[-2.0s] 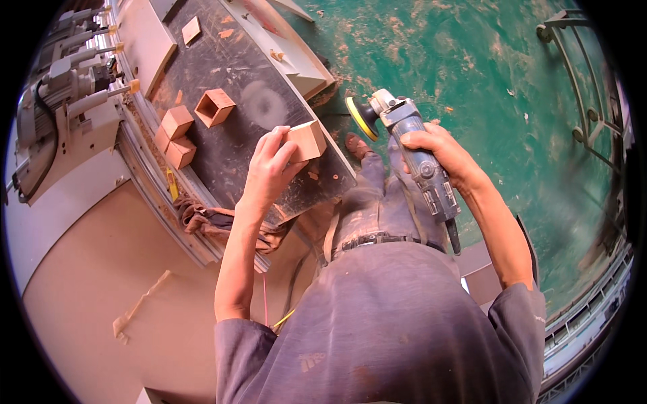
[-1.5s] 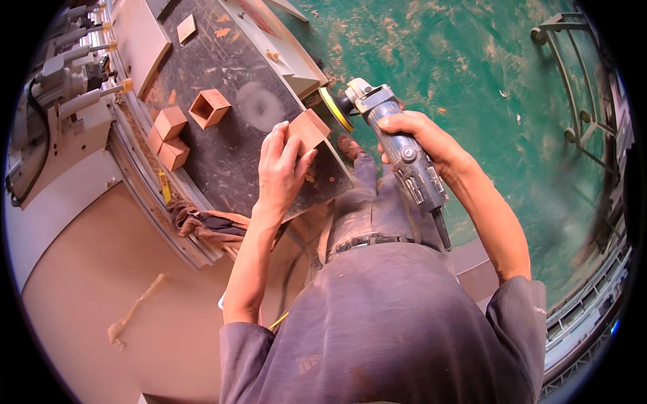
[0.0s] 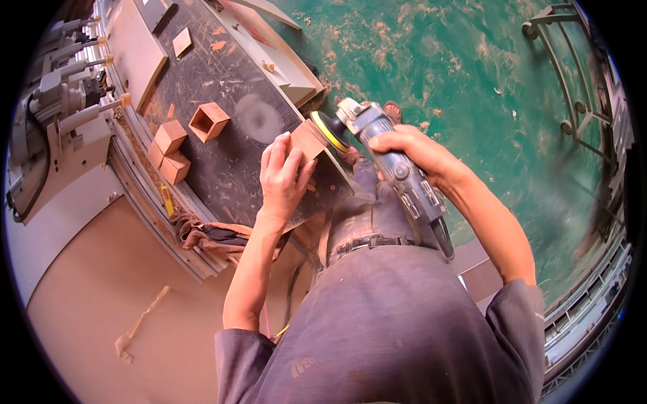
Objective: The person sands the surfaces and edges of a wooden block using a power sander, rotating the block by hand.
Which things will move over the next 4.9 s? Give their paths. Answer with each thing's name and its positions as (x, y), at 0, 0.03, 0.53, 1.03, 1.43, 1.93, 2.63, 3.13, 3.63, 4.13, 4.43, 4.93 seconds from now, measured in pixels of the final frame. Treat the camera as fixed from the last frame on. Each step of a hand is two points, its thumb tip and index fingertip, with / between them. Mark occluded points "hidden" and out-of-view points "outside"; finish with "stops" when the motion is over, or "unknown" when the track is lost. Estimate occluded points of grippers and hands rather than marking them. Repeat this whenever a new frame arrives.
gray power sander with yellow disc: (389, 154) (385, 151) (392, 169) (387, 164) (387, 165) (381, 158) (386, 154) (394, 156) (412, 156) (388, 150) (403, 170) (387, 155)
right hand: (372, 141)/(373, 154) (368, 137)/(370, 150) (377, 161)/(379, 169) (371, 155)/(374, 164) (374, 155)/(375, 163) (367, 148)/(370, 158) (373, 144)/(375, 155) (380, 145)/(381, 158) (398, 143)/(396, 152) (370, 137)/(370, 149) (386, 159)/(387, 163) (370, 143)/(374, 151)

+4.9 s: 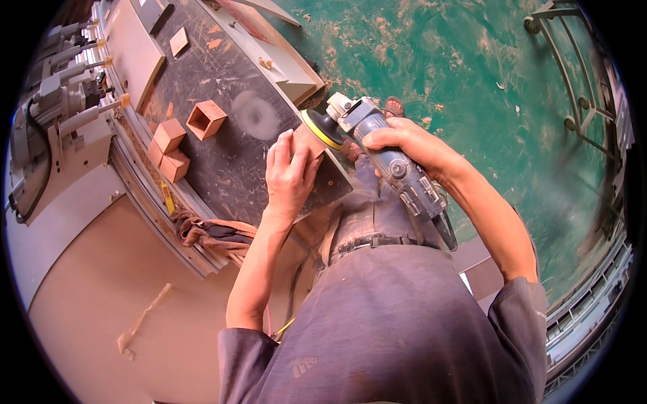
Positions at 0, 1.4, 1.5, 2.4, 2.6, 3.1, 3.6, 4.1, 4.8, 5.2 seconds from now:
gray power sander with yellow disc: (385, 150) (391, 149) (393, 149) (404, 176) (417, 172) (415, 161) (391, 150) (402, 172) (400, 174) (390, 160)
left hand: (314, 160)/(305, 146) (314, 160)/(304, 147) (313, 160)/(304, 147) (311, 157)/(302, 146) (311, 158)/(298, 149) (306, 175)/(302, 154) (318, 161)/(305, 147) stops
right hand: (368, 139)/(372, 147) (371, 139)/(374, 148) (375, 137)/(377, 148) (393, 170)/(391, 174) (409, 164)/(404, 167) (403, 149)/(400, 157) (370, 136)/(373, 150) (388, 164)/(391, 173) (387, 167)/(386, 172) (376, 151)/(377, 154)

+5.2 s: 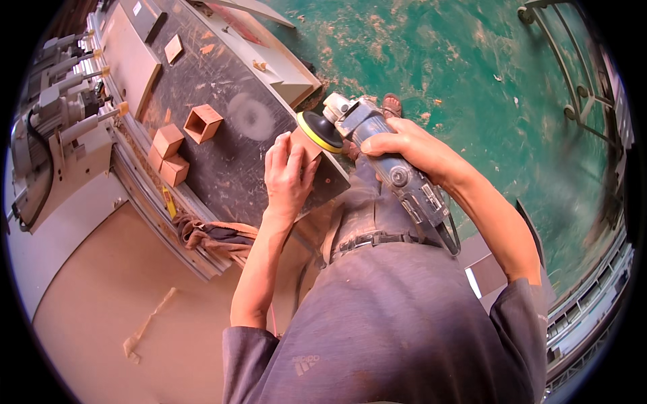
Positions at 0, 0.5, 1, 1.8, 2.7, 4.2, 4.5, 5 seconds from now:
small hollow wooden block: (305, 143) (308, 140) (310, 140) (309, 142) (307, 147) (302, 138) (302, 143) (309, 128)
gray power sander with yellow disc: (384, 154) (399, 164) (402, 163) (397, 152) (382, 150) (438, 151) (421, 159) (391, 131)
left hand: (312, 159)/(300, 146) (312, 160)/(300, 146) (311, 162)/(299, 148) (311, 163)/(298, 150) (313, 161)/(300, 148) (325, 139)/(283, 141) (314, 159)/(284, 147) (307, 138)/(294, 130)
right hand: (369, 145)/(371, 149) (384, 156)/(383, 159) (387, 155)/(388, 160) (383, 144)/(383, 153) (366, 141)/(368, 145) (422, 165)/(435, 136) (405, 166)/(417, 142) (367, 139)/(386, 120)

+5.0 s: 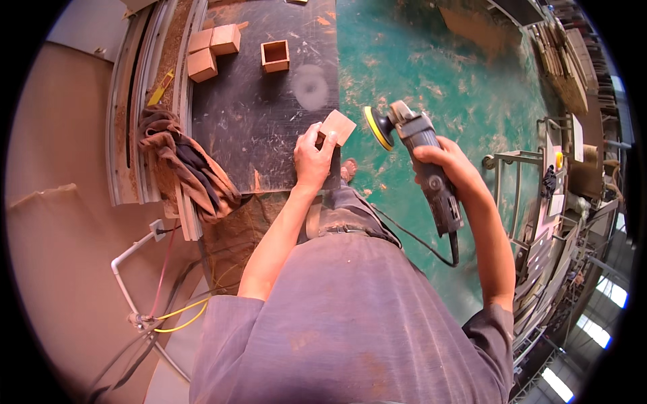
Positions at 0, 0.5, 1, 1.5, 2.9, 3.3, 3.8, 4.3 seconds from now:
small hollow wooden block: (337, 129) (341, 129) (341, 128) (339, 131) (332, 119) (332, 116) (334, 118) (339, 124)
gray power sander with yellow disc: (425, 157) (390, 128) (424, 165) (439, 179) (387, 103) (438, 115) (420, 123) (382, 106)
left hand: (334, 134)/(320, 123) (341, 132)/(329, 126) (340, 135)/(323, 125) (330, 147)/(341, 118) (333, 122)/(328, 126) (336, 131)/(308, 108) (341, 134)/(311, 105) (341, 122)/(333, 143)
right hand: (416, 151)/(418, 152) (369, 121)/(387, 123) (411, 158)/(419, 161) (430, 169)/(434, 174) (365, 112)/(380, 99) (420, 111)/(434, 112) (395, 120)/(411, 116) (355, 111)/(372, 100)

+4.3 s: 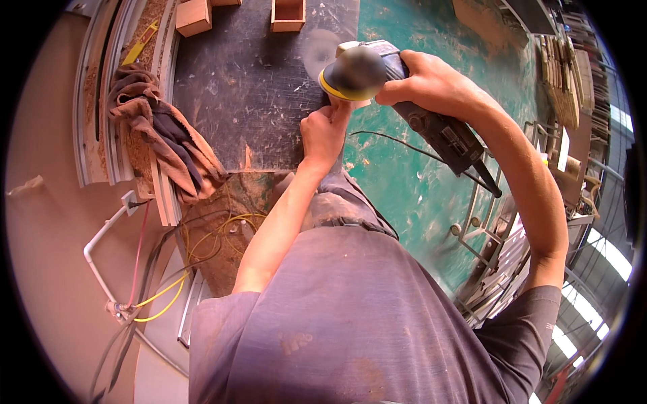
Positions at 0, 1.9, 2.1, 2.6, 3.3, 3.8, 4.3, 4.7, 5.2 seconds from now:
small hollow wooden block: (347, 101) (348, 95) (348, 95) (341, 99) (348, 106) (348, 108) (348, 104) (335, 110) (337, 114)
gray power sander with yellow disc: (412, 97) (422, 132) (421, 140) (434, 174) (429, 150) (415, 137) (430, 176) (438, 168) (403, 130)
left hand: (351, 100)/(336, 120) (356, 110)/(341, 82) (356, 109)/(341, 82) (357, 116)/(325, 87) (347, 124)/(341, 104) (348, 125)/(346, 101) (349, 123)/(339, 104) (340, 127)/(310, 101) (343, 127)/(326, 103)
right hand: (385, 98)/(398, 86) (410, 111)/(410, 126) (413, 122)/(412, 136) (434, 161)/(427, 168) (422, 131)/(416, 142) (403, 123)/(405, 132) (424, 165)/(422, 171) (433, 157)/(428, 160) (383, 117)/(395, 122)

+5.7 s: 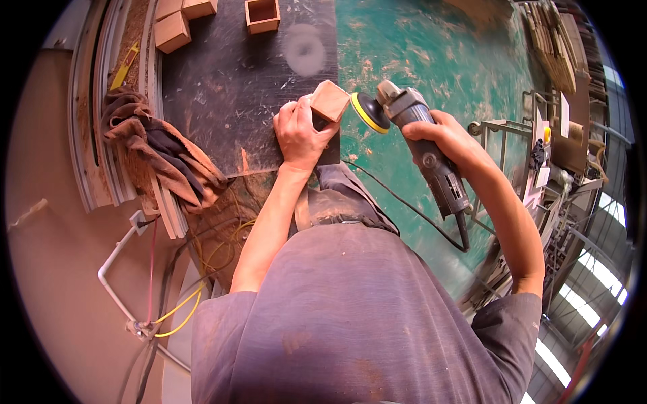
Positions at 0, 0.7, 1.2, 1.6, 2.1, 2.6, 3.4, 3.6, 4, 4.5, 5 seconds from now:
small hollow wooden block: (330, 102) (321, 96) (326, 94) (327, 96) (328, 93) (306, 93) (325, 110) (329, 108) (331, 110) (331, 107) (312, 102)
gray power sander with yellow disc: (423, 141) (440, 146) (413, 109) (398, 102) (426, 145) (447, 158) (432, 139) (419, 127) (398, 113) (418, 139) (444, 157)
left hand: (337, 118)/(313, 96) (329, 115)/(301, 78) (331, 106)/(312, 87) (332, 106)/(314, 85) (332, 106)/(311, 84) (311, 110)/(292, 80) (336, 125)/(312, 98) (336, 121)/(317, 96) (336, 118)/(321, 98) (338, 118)/(321, 98) (314, 118)/(300, 86)
right hand: (406, 129)/(414, 132) (433, 133)/(433, 140) (395, 94)/(400, 105) (377, 89)/(386, 99) (413, 133)/(416, 139) (440, 143)/(438, 151) (421, 126)/(421, 132) (404, 113)/(408, 119) (375, 100)/(388, 106) (401, 128)/(410, 131) (437, 144)/(436, 151)

